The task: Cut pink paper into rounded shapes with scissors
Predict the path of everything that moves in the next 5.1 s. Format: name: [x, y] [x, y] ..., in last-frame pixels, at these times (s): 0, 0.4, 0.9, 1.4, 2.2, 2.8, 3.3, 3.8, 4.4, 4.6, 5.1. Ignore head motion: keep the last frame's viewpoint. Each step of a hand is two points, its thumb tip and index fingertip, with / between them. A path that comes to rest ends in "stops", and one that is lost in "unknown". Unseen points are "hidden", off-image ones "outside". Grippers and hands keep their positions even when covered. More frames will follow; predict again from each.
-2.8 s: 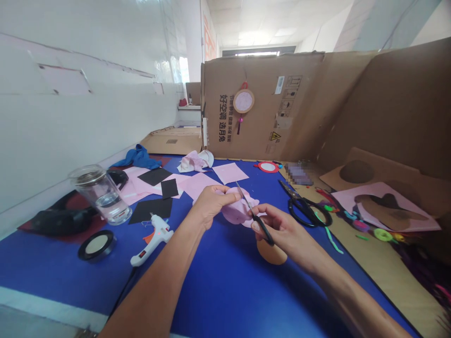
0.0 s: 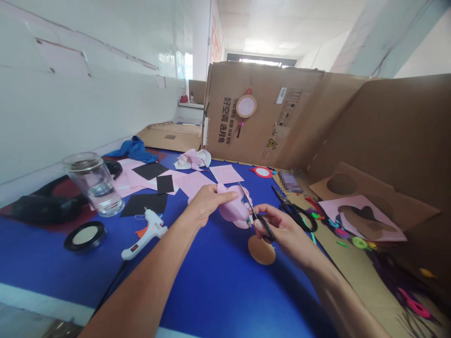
black-handled scissors: [258, 218] [256, 220] [256, 221] [255, 222] [255, 223] [255, 226] stops
left hand: [242, 195]/[238, 195] [239, 196]/[237, 195] [236, 197]/[237, 196] [237, 198]/[237, 199] [236, 200]/[235, 200] [235, 204]/[230, 203] stops
right hand: [251, 221]/[250, 217] [251, 226]/[250, 219] [249, 228]/[249, 220] [248, 229]/[248, 222] [248, 229]/[248, 224] [249, 232]/[251, 227] stops

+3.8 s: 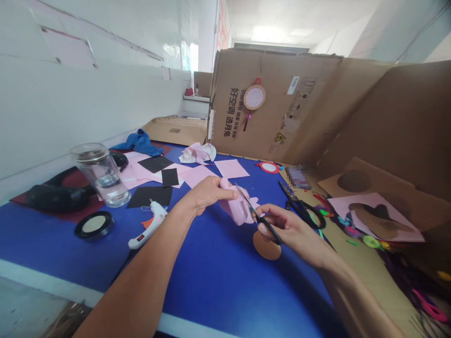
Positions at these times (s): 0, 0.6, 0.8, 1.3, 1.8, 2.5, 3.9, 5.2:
black-handled scissors: [261, 220] [260, 221] [260, 220] [261, 221] [261, 223] [260, 222] [273, 205] [273, 202]
pink flower-shaped paper: [239, 204] [238, 205] [238, 205] [237, 206] [237, 207] [237, 207] [247, 192] [246, 182]
left hand: [242, 197]/[234, 196] [242, 198]/[238, 197] [243, 198]/[236, 198] [240, 199]/[234, 198] [238, 203]/[235, 202] [240, 201]/[238, 200] [238, 178]/[234, 183] [241, 182]/[245, 183]
right hand: [255, 225]/[256, 221] [254, 227]/[256, 223] [253, 226]/[256, 222] [255, 228]/[258, 223] [256, 232]/[257, 227] [254, 229]/[256, 224] [266, 209]/[265, 206] [264, 207]/[264, 200]

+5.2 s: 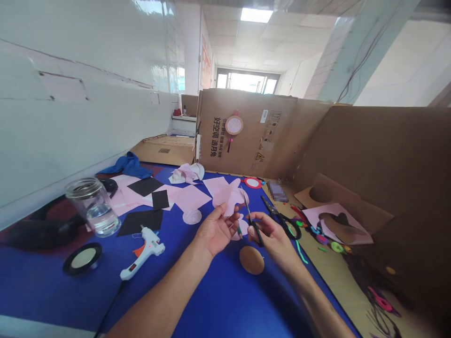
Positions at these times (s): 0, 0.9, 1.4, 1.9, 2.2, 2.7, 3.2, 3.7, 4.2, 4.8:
black-handled scissors: [252, 223] [245, 228] [244, 230] [244, 230] [244, 230] [245, 229] stops
pink flower-shaped paper: [231, 205] [222, 204] stops
right hand: [244, 229]/[246, 221] [239, 235]/[241, 227] [237, 236]/[239, 228] [238, 235]/[239, 228] [239, 235]/[239, 227] [240, 236]/[239, 227] [238, 235]/[240, 227] [240, 237]/[241, 227] [241, 239]/[242, 228] [242, 240]/[243, 231]

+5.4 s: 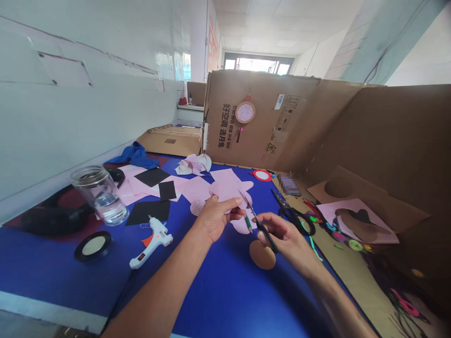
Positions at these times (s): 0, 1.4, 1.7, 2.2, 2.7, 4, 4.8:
left hand: [242, 200]/[235, 198] [244, 203]/[236, 200] [245, 203]/[237, 201] [244, 205]/[237, 203] [245, 207]/[238, 204] stops

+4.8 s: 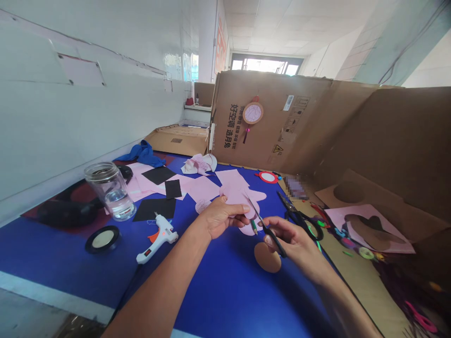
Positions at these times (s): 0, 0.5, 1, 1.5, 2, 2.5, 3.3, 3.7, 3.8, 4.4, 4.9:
black-handled scissors: [266, 230] [268, 230] [268, 239] [269, 241] [270, 239] [270, 240] [270, 242] [269, 241] [269, 241] [268, 240] [269, 237]
pink flower-shaped paper: [242, 203] [242, 208] [238, 217] stops
left hand: [253, 208]/[245, 205] [230, 187]/[222, 184] [239, 215]/[235, 211] [245, 215]/[240, 212] [245, 213]/[242, 212] [245, 214]/[242, 213] [246, 216]/[241, 212] [245, 217]/[240, 213] [245, 216]/[241, 212] [245, 212]/[241, 211] [247, 210]/[243, 209]
right hand: [261, 237]/[259, 228] [264, 237]/[263, 232] [267, 248]/[263, 242] [267, 249]/[263, 244] [268, 248]/[264, 241] [268, 249]/[263, 242] [269, 250]/[264, 243] [267, 250]/[264, 245] [268, 250]/[264, 245] [265, 248]/[262, 242] [265, 245]/[262, 238]

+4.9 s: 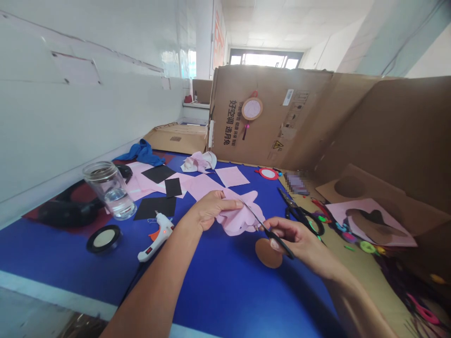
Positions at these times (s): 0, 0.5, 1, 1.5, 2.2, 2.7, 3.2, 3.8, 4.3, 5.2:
black-handled scissors: [269, 233] [269, 234] [271, 236] [272, 235] [278, 233] [275, 231] [275, 229] [276, 225] [276, 228] [276, 231]
pink flower-shaped paper: [240, 213] [240, 213] [241, 215] [242, 215] [244, 211] [245, 208] stops
left hand: [247, 206]/[243, 206] [247, 208]/[243, 209] [248, 215]/[246, 213] [250, 211]/[248, 210] [251, 205]/[249, 203] [254, 200]/[252, 201] [255, 193]/[254, 197] [250, 193]/[247, 192] [251, 194]/[250, 196] [255, 197]/[249, 200]
right hand: [265, 241]/[263, 235] [264, 245]/[262, 235] [268, 246]/[264, 238] [269, 245]/[267, 238] [280, 241]/[271, 233] [272, 238]/[267, 229] [270, 233]/[266, 226] [273, 232]/[268, 225] [273, 233]/[265, 227] [272, 235]/[264, 228]

